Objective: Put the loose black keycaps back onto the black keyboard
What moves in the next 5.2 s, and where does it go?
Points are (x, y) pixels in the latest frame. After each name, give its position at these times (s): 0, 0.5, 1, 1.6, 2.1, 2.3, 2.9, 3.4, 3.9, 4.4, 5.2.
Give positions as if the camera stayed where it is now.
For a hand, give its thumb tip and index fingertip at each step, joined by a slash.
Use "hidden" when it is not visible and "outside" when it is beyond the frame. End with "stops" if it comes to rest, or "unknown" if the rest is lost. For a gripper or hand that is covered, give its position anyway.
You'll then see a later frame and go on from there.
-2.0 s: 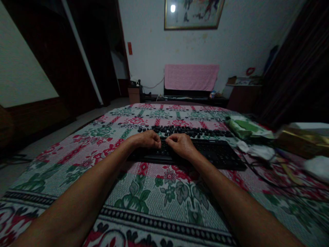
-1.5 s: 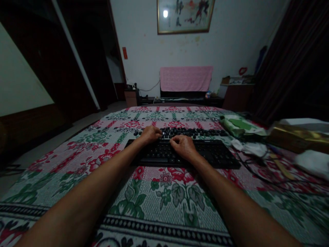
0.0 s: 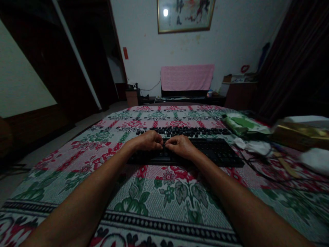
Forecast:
black keycap: hidden hidden hidden hidden hidden hidden hidden hidden (166, 131) (166, 138) (167, 144)
left hand: (161, 148)/(162, 147) (162, 151)/(163, 150) (162, 151)/(163, 150) (164, 151)/(163, 151) (164, 151)/(163, 150) (164, 152)/(163, 151) (168, 134)/(168, 132) (167, 135)/(168, 134) (168, 133)/(166, 133) (167, 138)/(166, 141) (164, 146)/(166, 145)
right hand: (168, 145)/(165, 145) (167, 146)/(166, 149) (165, 146)/(166, 149) (165, 147)/(166, 149) (166, 148)/(166, 150) (166, 148)/(166, 150) (178, 138)/(179, 141) (178, 138)/(179, 141) (177, 138)/(176, 138) (169, 141)/(168, 137) (170, 145)/(166, 144)

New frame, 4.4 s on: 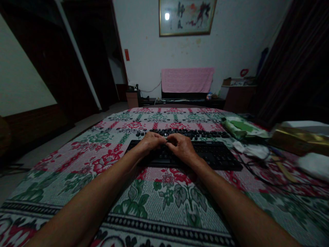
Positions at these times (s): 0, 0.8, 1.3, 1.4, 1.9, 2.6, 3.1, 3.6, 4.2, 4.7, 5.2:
black keycap: (166, 140) (166, 146) (168, 150) (168, 151) (168, 153) (168, 152) hidden hidden hidden hidden hidden
black keycap: hidden hidden hidden hidden hidden hidden hidden (172, 134) (172, 138) (169, 142) (169, 145)
left hand: (166, 140)/(165, 143) (164, 149)/(166, 147) (165, 152)/(167, 151) (165, 152)/(167, 151) (166, 150)/(166, 151) (167, 151)/(165, 151) (171, 136)/(171, 135) (171, 137)/(172, 136) (171, 139)/(170, 140) (169, 142)/(168, 143) (169, 145)/(167, 147)
right hand: (169, 143)/(167, 140) (170, 148)/(166, 146) (170, 152)/(168, 152) (170, 152)/(168, 151) (169, 153)/(169, 152) (170, 150)/(170, 151) (183, 141)/(182, 142) (183, 141)/(182, 142) (179, 142)/(177, 138) (174, 143)/(170, 141) (173, 148)/(168, 145)

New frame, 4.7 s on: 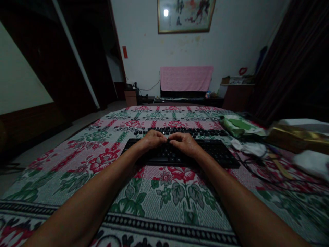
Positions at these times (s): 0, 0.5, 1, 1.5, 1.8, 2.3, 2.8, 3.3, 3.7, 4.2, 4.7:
black keycap: (168, 140) (167, 143) (168, 142) (168, 142) (168, 145) (169, 148) (170, 150) stops
left hand: (168, 140)/(166, 142) (167, 143)/(165, 145) (169, 142)/(167, 146) (168, 142)/(164, 146) (169, 144)/(165, 147) (169, 146)/(166, 149) (170, 147)/(168, 150) stops
right hand: (172, 142)/(168, 139) (171, 146)/(167, 143) (171, 145)/(170, 144) (171, 145)/(169, 144) (172, 147)/(169, 146) (172, 149)/(171, 150) (173, 151)/(171, 152) (174, 151)/(172, 152) (173, 152)/(172, 153) (174, 151)/(173, 153) (173, 151)/(172, 151)

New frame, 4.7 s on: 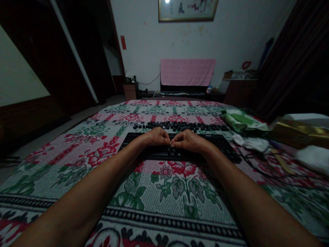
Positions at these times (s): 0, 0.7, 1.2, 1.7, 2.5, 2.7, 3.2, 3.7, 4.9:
left hand: (171, 143)/(169, 145) (170, 142)/(169, 144) (172, 130)/(173, 129) (173, 129)/(174, 128) (170, 128)/(171, 130) (172, 128)/(174, 129) (174, 128)/(174, 131) (173, 131)/(174, 130) (173, 133)/(177, 128)
right hand: (174, 146)/(172, 145) (176, 138)/(175, 141) (187, 133)/(185, 133) (187, 134)/(184, 134) (185, 131)/(182, 129) (179, 130)/(175, 128) (179, 130)/(176, 130) (177, 131)/(174, 130) (174, 137)/(173, 132)

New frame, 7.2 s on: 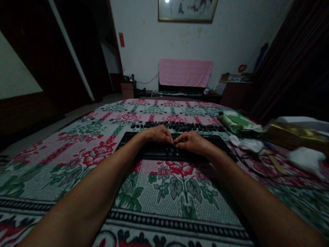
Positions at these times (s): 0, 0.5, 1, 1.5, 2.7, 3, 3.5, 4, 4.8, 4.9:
left hand: (173, 142)/(172, 145) (172, 143)/(171, 145) (175, 145)/(171, 145) (174, 144)/(171, 145) (173, 142)/(170, 143) (171, 144)/(170, 145) (171, 145)/(171, 145) (173, 144)/(170, 145) (168, 141)/(165, 143) (169, 138)/(168, 138)
right hand: (178, 146)/(174, 143) (177, 147)/(174, 145) (177, 146)/(174, 145) (177, 146)/(174, 145) (199, 144)/(195, 143) (198, 147)/(194, 146) (198, 147)/(195, 147) (197, 147)/(194, 146) (192, 145)/(189, 146) (192, 145)/(190, 146)

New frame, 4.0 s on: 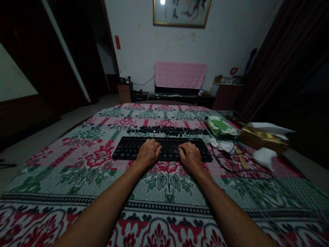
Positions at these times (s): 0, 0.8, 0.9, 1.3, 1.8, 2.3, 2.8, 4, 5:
black keycap: hidden hidden hidden hidden hidden (166, 131) (164, 138) (163, 145) (164, 148)
left hand: (161, 147)/(159, 148) (157, 145)/(155, 146) (158, 142)/(157, 142) (159, 140)/(160, 139) (158, 140)/(160, 139) (159, 140)/(159, 139) (158, 139)/(160, 138) (162, 144)/(163, 147) (162, 146)/(162, 147)
right hand: (181, 149)/(179, 148) (177, 148)/(175, 148) (177, 147)/(176, 148) (176, 139)/(174, 139) (168, 133)/(167, 130) (168, 134)/(167, 132) (167, 140)/(164, 137) (167, 147)/(163, 145) (165, 149)/(165, 148)

